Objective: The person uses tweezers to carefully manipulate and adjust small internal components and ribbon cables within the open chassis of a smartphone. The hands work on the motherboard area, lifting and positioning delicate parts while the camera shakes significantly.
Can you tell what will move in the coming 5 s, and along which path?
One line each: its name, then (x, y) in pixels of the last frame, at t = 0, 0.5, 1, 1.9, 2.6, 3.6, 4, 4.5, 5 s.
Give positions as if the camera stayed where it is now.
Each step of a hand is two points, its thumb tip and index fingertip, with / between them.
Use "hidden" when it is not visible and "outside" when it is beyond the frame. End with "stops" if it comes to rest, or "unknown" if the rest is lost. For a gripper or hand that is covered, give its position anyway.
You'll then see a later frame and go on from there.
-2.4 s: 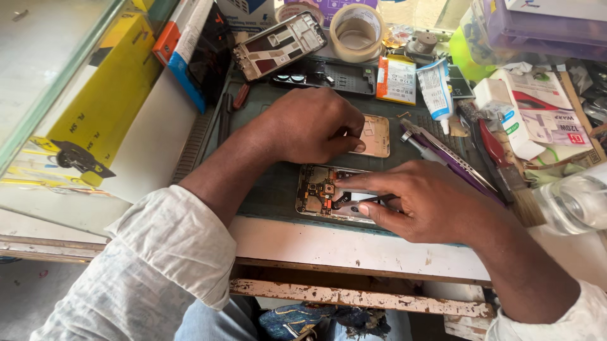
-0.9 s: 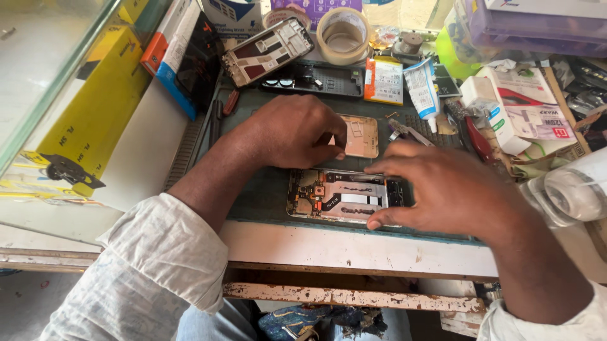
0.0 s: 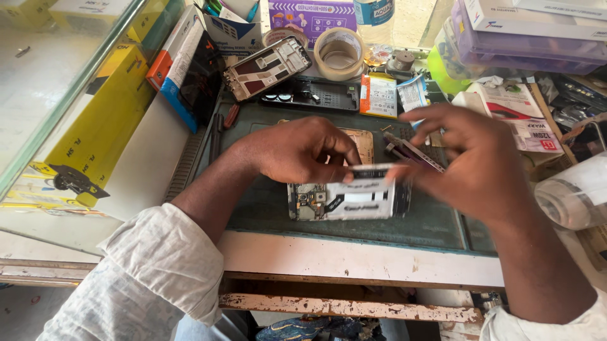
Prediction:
open smartphone chassis with motherboard: (348, 194) (371, 120) (375, 114) (347, 204) (345, 209) stops
thin metal scraper tool: hidden hidden (429, 124) (397, 155) (392, 204) (391, 205) (380, 207) stops
left hand: (348, 181)/(352, 176) (355, 114)/(355, 108) (359, 122)/(356, 104) (325, 182)/(323, 172) (311, 206)/(311, 178) (313, 208)/(310, 182) stops
right hand: (393, 167)/(410, 122) (398, 136)/(412, 97) (397, 139)/(395, 106) (379, 176)/(364, 152) (387, 217)/(368, 210) (380, 219)/(367, 211) (379, 219)/(367, 212) (370, 219)/(362, 211) (375, 218)/(369, 209)

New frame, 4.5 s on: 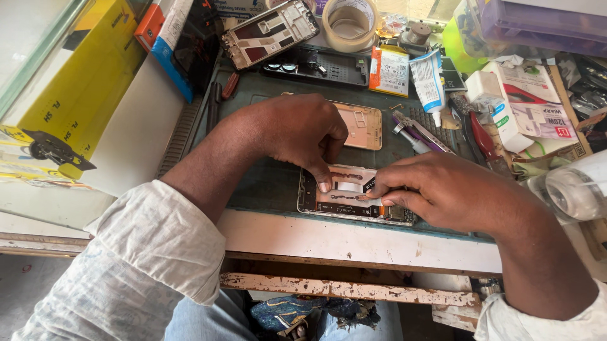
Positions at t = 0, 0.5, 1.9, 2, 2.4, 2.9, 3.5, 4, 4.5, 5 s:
thin metal scraper tool: (394, 191) (393, 193) (385, 195) (385, 196) (384, 192) (383, 195) (380, 193) (391, 195) (379, 194) (404, 193)
right hand: (382, 203)/(373, 194) (388, 202)/(381, 193) (391, 201)/(383, 197) (397, 204)/(391, 198) (382, 206)/(377, 193) (381, 202)/(374, 190) (378, 207)/(372, 192) (378, 207)/(377, 193) (378, 203)/(376, 194) (391, 245)/(403, 207)

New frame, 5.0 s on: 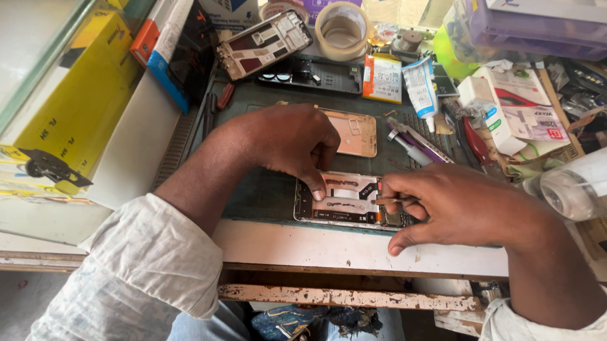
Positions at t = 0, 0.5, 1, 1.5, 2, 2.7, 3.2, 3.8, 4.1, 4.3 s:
thin metal scraper tool: (399, 200) (411, 197) (409, 182) (380, 165) (400, 155) (397, 159) (397, 155) (389, 167) (382, 161) (388, 157)
left hand: (316, 198)/(312, 171) (317, 197)/(313, 170) (331, 202)/(331, 165) (356, 170)/(329, 167) (351, 163)/(353, 158) (350, 160)/(350, 155) (347, 161)/(351, 158) (349, 170)/(338, 166) (353, 165)/(331, 165) (347, 156)/(330, 166)
right hand: (388, 253)/(398, 213) (407, 243)/(426, 217) (390, 204)/(400, 186) (385, 176)/(378, 164) (396, 166)/(386, 152) (386, 171)/(385, 155) (392, 169)/(391, 155) (380, 183)/(377, 165) (385, 178)/(381, 164) (388, 171)/(385, 155)

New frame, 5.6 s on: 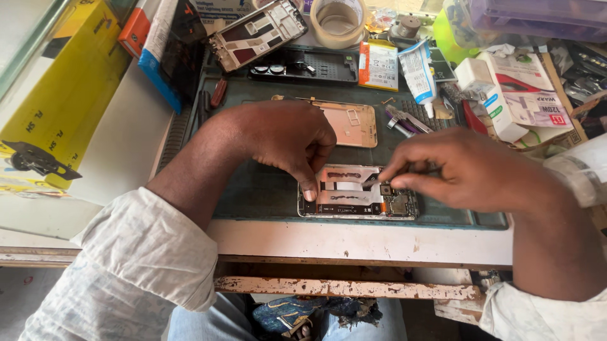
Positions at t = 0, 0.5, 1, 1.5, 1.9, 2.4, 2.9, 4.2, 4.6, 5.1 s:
thin metal scraper tool: (394, 175) (421, 161) (451, 184) (451, 184) hidden hidden hidden hidden hidden hidden
silver perforated tweezers: (413, 119) (413, 119) (413, 119) (447, 109) (415, 142) (407, 139) (379, 152) (387, 183) (384, 185) (382, 184)
left hand: (309, 199)/(302, 173) (336, 168)/(317, 149) (339, 164)/(319, 146) (335, 161)/(321, 144) (336, 172)/(320, 148) (360, 156)/(344, 153) (356, 158)/(330, 159) (327, 175)/(316, 159) stops
right hand: (397, 187)/(387, 180) (426, 172)/(430, 165) (460, 145)/(456, 131) (459, 135)/(450, 102) (428, 141)/(429, 140) (407, 146)/(383, 132) (373, 164)/(364, 143) (395, 199)/(395, 184) (388, 198)/(394, 186) (390, 200)/(392, 184)

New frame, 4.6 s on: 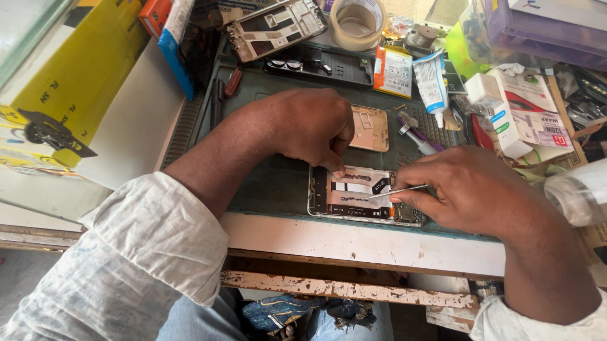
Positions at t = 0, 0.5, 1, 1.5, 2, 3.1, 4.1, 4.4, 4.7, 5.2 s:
silver perforated tweezers: (408, 189) (409, 189) (400, 192) (406, 191) (410, 182) (415, 182) (424, 175) (422, 177) (418, 181) (425, 181)
right hand: (394, 202)/(400, 191) (396, 205)/(398, 189) (390, 203)/(397, 192) (395, 203)/(402, 195) (409, 192)/(390, 180) (403, 198)/(390, 182) (407, 187)/(393, 171) (402, 189)/(386, 175) (397, 191)/(383, 179) (409, 193)/(392, 179)

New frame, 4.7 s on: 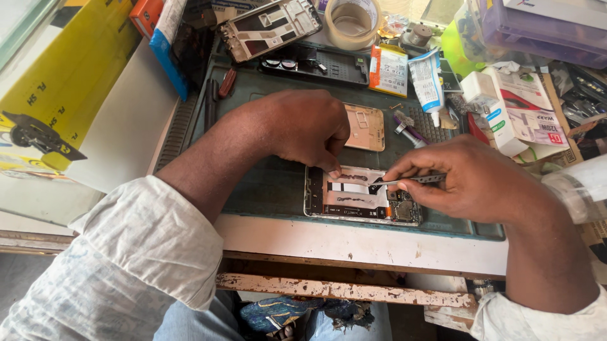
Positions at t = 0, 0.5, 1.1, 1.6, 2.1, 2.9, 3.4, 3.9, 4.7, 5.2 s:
silver perforated tweezers: (415, 180) (422, 180) (403, 188) (393, 192) (397, 190) (405, 173) (398, 163) (413, 188) (401, 189) (402, 188)
left hand: (333, 177)/(321, 160) (332, 176)/(320, 160) (331, 175)/(321, 158) (331, 175)/(321, 158) (333, 178)/(320, 160) (345, 170)/(339, 160) (356, 161)/(346, 156) (290, 160)/(287, 148) (300, 183)/(290, 169) (301, 182)/(291, 170)
right hand: (395, 190)/(381, 178) (407, 192)/(390, 178) (391, 206)/(379, 191) (388, 204)/(376, 195) (389, 200)/(374, 193) (388, 189)/(381, 175) (386, 175)/(383, 158) (400, 203)/(388, 191) (394, 203)/(382, 193) (390, 201)/(384, 196)

